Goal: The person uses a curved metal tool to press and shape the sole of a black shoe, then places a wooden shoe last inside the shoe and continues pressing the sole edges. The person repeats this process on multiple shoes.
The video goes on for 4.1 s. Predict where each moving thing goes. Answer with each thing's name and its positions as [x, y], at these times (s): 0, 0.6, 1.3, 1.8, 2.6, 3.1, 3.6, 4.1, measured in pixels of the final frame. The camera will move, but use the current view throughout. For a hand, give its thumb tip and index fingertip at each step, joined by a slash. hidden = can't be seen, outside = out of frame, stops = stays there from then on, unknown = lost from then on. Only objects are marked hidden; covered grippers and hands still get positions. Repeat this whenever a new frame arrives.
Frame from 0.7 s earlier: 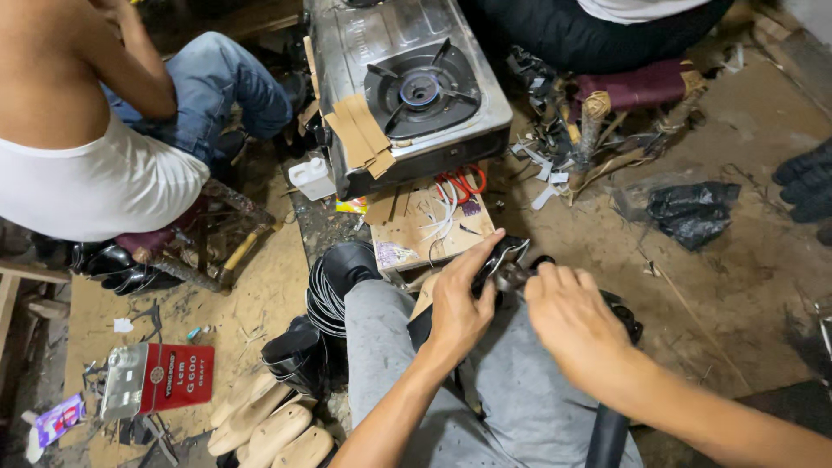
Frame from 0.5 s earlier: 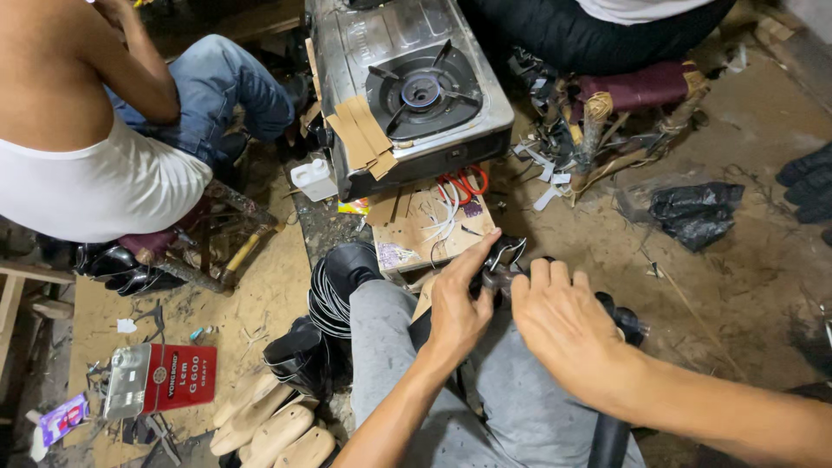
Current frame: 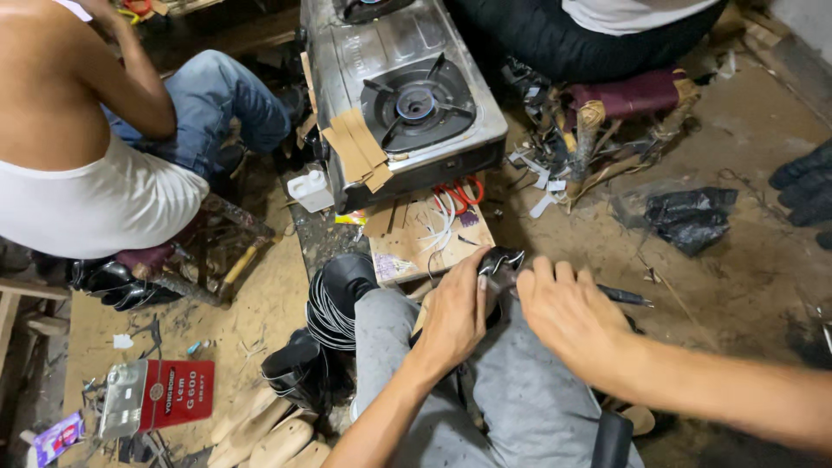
black shoe with tan insole on a last: [476, 302] [488, 312] [481, 314] [477, 321] [482, 326] [475, 326] [466, 361] [477, 364]
metal lasting pliers with black handles: [515, 281] [521, 288] [518, 288] [518, 289] [531, 296] [524, 380] outside outside
thick black-handled tool: [612, 441] [612, 441] [612, 441] [612, 441] [612, 441] [642, 428] [681, 412] [734, 390]
left hand: [483, 280]/[484, 247] [484, 277]/[487, 255] [489, 275]/[498, 249] [490, 275]/[500, 250] [492, 281]/[504, 262] [485, 264]/[497, 243] [449, 293]/[462, 273] [483, 316]/[482, 285]
right hand: [553, 305]/[546, 292] [539, 310]/[548, 295] [548, 314]/[547, 304] [546, 316]/[545, 307] [532, 316]/[548, 323] [525, 433]/[522, 406] [585, 450]/[584, 418] [602, 386]/[595, 359]

